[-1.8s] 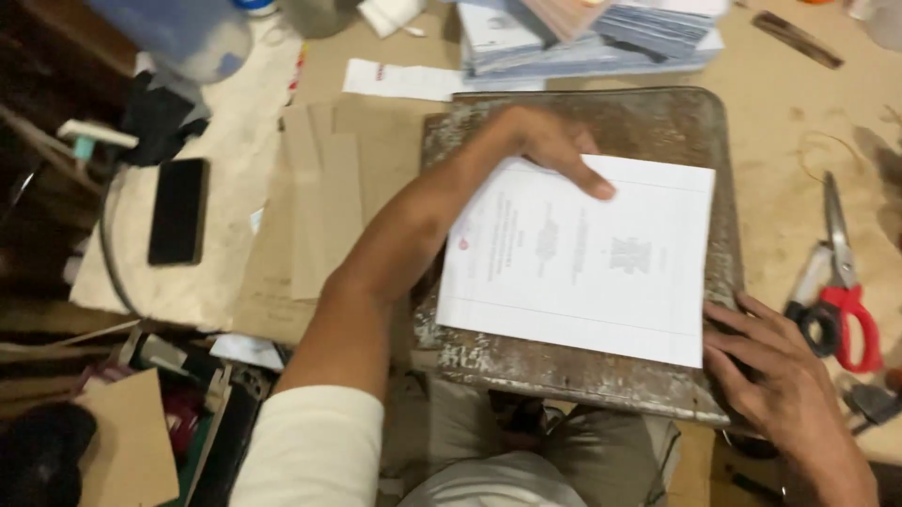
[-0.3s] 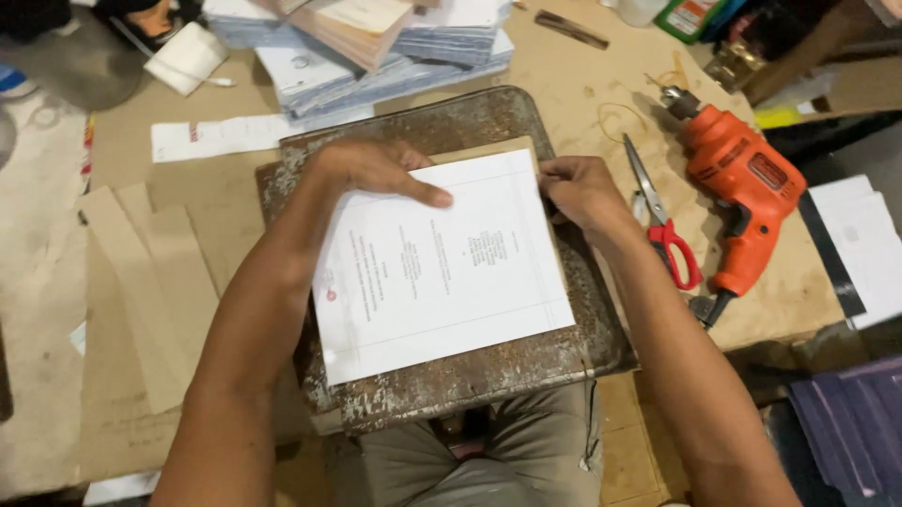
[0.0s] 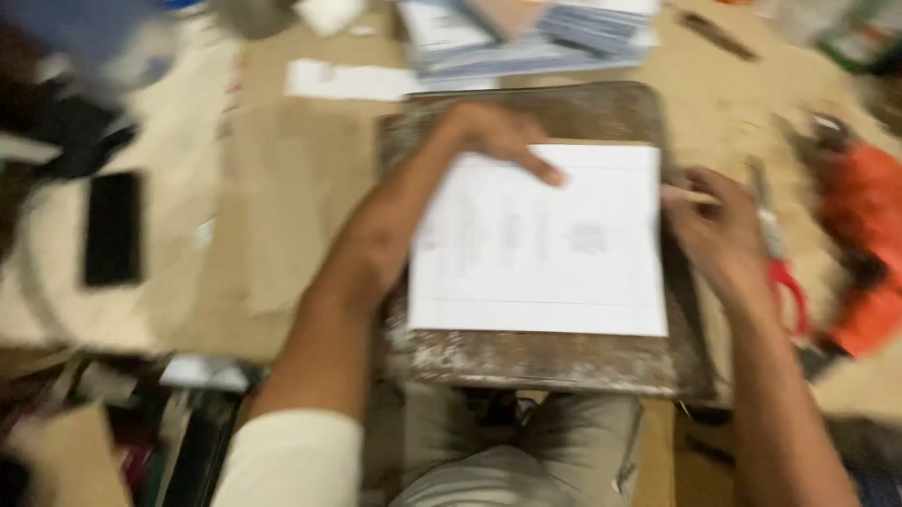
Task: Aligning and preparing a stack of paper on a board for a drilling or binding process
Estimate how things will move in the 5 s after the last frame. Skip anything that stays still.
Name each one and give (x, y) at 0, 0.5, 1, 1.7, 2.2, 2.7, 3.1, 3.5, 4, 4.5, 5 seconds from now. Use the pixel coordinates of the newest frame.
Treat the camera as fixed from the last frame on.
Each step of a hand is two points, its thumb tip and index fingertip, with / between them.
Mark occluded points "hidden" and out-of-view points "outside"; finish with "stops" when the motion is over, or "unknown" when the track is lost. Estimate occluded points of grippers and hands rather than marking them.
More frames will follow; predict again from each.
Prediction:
stack of white printed paper: (538, 239) (536, 243) (531, 238) (519, 244) (515, 243) (532, 241) stops
wide cardboard strip: (316, 211) (316, 211) (316, 211) (316, 211) (316, 211) (316, 211) (316, 211) (316, 211) (293, 207) (658, 226) (739, 257)
red-handled scissors: (774, 253) (774, 253) (774, 253) (774, 253) (774, 253) (754, 232) (718, 118) (719, 59) (718, 69) stops
light wooden board: (550, 225) (536, 213) stops
left hand: (555, 176)/(536, 158) (555, 193)/(536, 178) (552, 162)/(534, 158) (458, 213)/(434, 151) (460, 264)/(439, 230) (458, 268)/(434, 233) (453, 258)/(433, 223) (365, 241)/(330, 214) (283, 224)/(300, 237) (478, 201)/(456, 180) (457, 231)/(406, 218)
right hand: (660, 197)/(671, 177) (619, 268)/(641, 228) (632, 254)/(643, 226) (628, 258)/(643, 228) (628, 268)/(643, 226) (724, 254)/(753, 229) (712, 137)/(721, 143) (686, 71)/(702, 74) (671, 171)/(674, 160) (655, 242)/(643, 260) (760, 258)/(752, 275)

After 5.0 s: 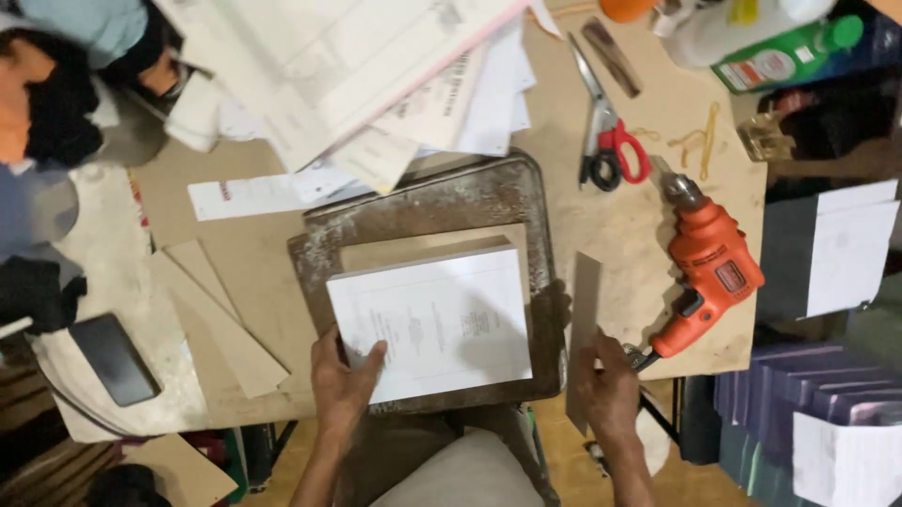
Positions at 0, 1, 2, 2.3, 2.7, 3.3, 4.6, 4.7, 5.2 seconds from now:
wide cardboard strip: (582, 342) (533, 332) (528, 313) (529, 319) (564, 298) (498, 231) (407, 263) stops
left hand: (379, 344)/(341, 324) (381, 342)/(343, 329) (376, 357)/(337, 326) (377, 356)/(341, 324) (359, 356)/(323, 337) (411, 394)/(413, 381) (407, 386)/(412, 387) (405, 388)/(408, 393) (376, 392)/(378, 389)
right hand: (593, 346)/(587, 358) (523, 317)/(521, 291) (522, 311)/(521, 312) (517, 313)/(520, 303) (567, 315)/(576, 297) (512, 242)/(482, 222) (389, 277)/(385, 265) (389, 276)/(383, 265) (404, 276)/(386, 264)

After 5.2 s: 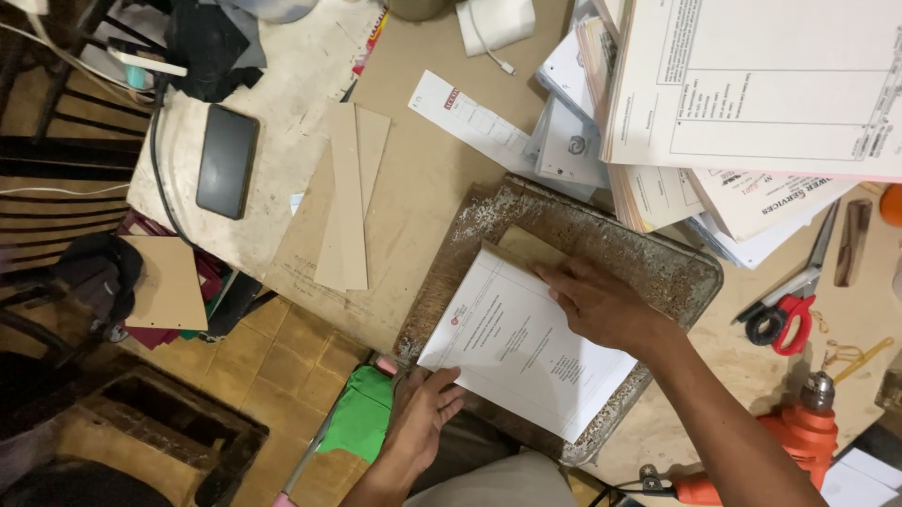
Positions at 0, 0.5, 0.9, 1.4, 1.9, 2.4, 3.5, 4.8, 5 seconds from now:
wide cardboard strip: (575, 287) (587, 281) (577, 290) (650, 304) (643, 419) (603, 401) (640, 419) stops
left hand: (456, 370)/(450, 367) (456, 374)/(449, 367) (455, 377)/(452, 376) (441, 385)/(437, 380) (482, 324)/(460, 282) (479, 322)/(462, 295) (490, 252)/(497, 237) (431, 328)/(425, 307) (437, 345)/(430, 326)
right hand: (556, 295)/(534, 268) (561, 290)/(541, 264) (562, 303)/(547, 275) (634, 328)/(606, 306) (649, 429)/(642, 417) (603, 393)/(594, 395) (639, 331)/(655, 319) (639, 332)/(647, 321) (638, 331)/(646, 321)

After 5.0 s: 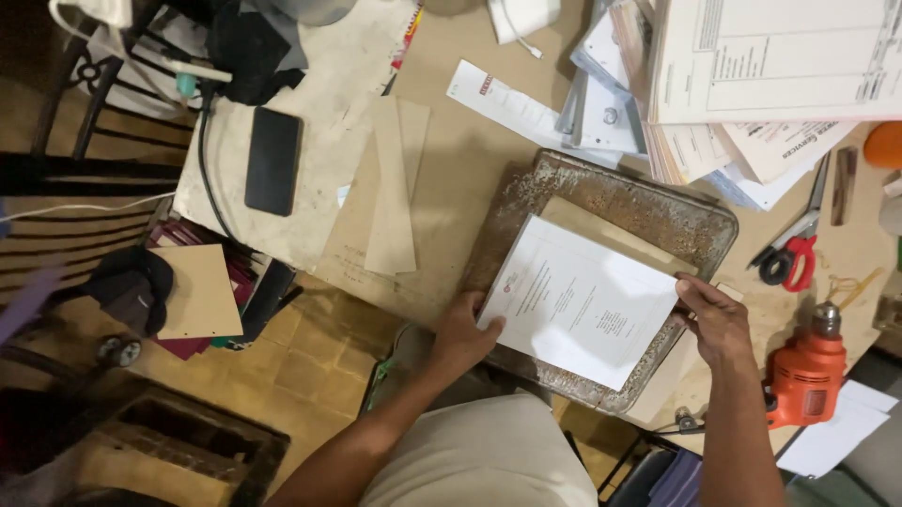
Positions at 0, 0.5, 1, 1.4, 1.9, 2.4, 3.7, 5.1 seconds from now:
stack of white printed paper: (578, 300) (584, 299) (615, 327) (629, 446) (686, 446) (671, 286) (652, 293) (653, 291)
left hand: (501, 317)/(488, 301) (517, 318)/(491, 296) (580, 376)/(571, 341) outside (638, 426)/(625, 376) (596, 292)/(576, 262) (587, 290)/(589, 259) (627, 311)/(637, 278)
right hand: (679, 285)/(682, 277) (679, 283)/(685, 275) (696, 326)/(741, 289) outside/(731, 487) outside/(734, 495) (699, 341)/(729, 326) (650, 324)/(675, 307) (610, 293)/(639, 282)

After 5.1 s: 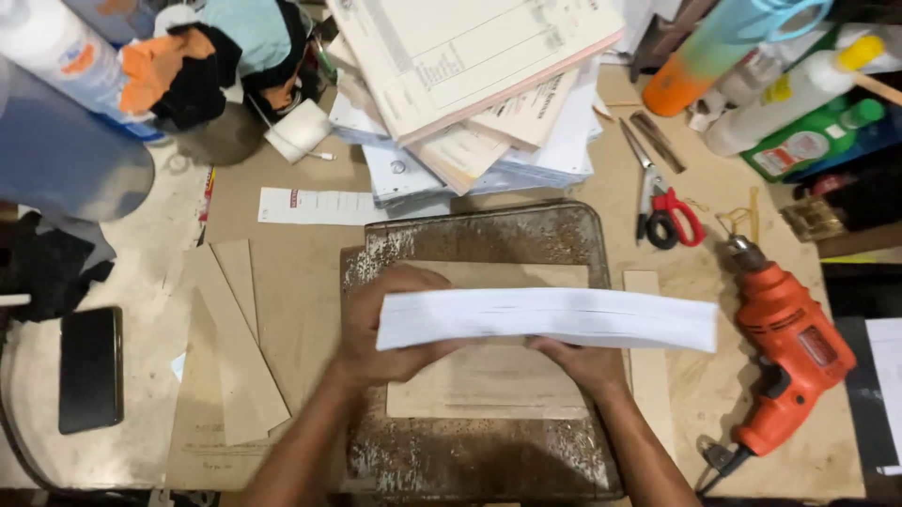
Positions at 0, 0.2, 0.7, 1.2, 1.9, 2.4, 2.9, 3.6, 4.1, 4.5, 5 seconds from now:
stack of white printed paper: (547, 321) (543, 318) (572, 285) (532, 281) (541, 284) (519, 294) (573, 257) (558, 271) (573, 284) (469, 405) (499, 377)
left hand: (460, 336)/(438, 289) (561, 410)/(618, 243) (490, 283)/(487, 227) (417, 297)/(396, 267) (430, 321)/(416, 293) (434, 323)/(423, 282) (450, 295)/(436, 237) (443, 298)/(425, 258) (473, 277)/(451, 229) (508, 348)/(500, 333) (558, 339)/(528, 308)
right hand: (520, 351)/(551, 326) (529, 352)/(551, 306) (670, 328)/(703, 272) (593, 306)/(613, 270) (587, 320)/(609, 289) (523, 329)/(520, 250) (601, 313)/(631, 283) (557, 296)/(567, 270) (549, 334)/(594, 340) (481, 453)/(485, 433) (491, 475)/(488, 466)

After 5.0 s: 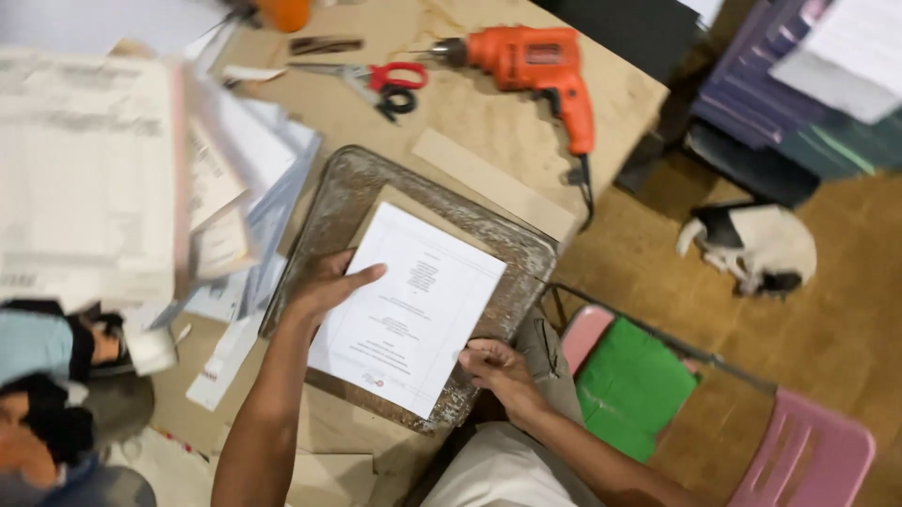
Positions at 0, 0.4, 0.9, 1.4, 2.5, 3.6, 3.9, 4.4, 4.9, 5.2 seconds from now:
wide cardboard strip: (495, 184) (495, 184) (495, 184) (495, 184) (495, 184) (498, 178) (501, 178) (461, 228) (453, 227) (477, 228)
left hand: (386, 268)/(368, 261) (385, 270)/(382, 262) (385, 269)/(373, 264) (378, 266)/(367, 256) (288, 369)/(282, 359) (312, 349)/(304, 344) (315, 346)/(305, 344) (332, 363)/(329, 380) (350, 360)/(356, 363) (349, 358)/(353, 374)
right hand: (460, 355)/(461, 349) (468, 370)/(471, 356) (500, 352)/(502, 341) (425, 363)/(432, 328) (422, 318)/(440, 269) (465, 178)/(469, 140) (464, 168)/(472, 156) (436, 212)/(430, 202) (420, 228)/(422, 227) (459, 216)/(463, 225)

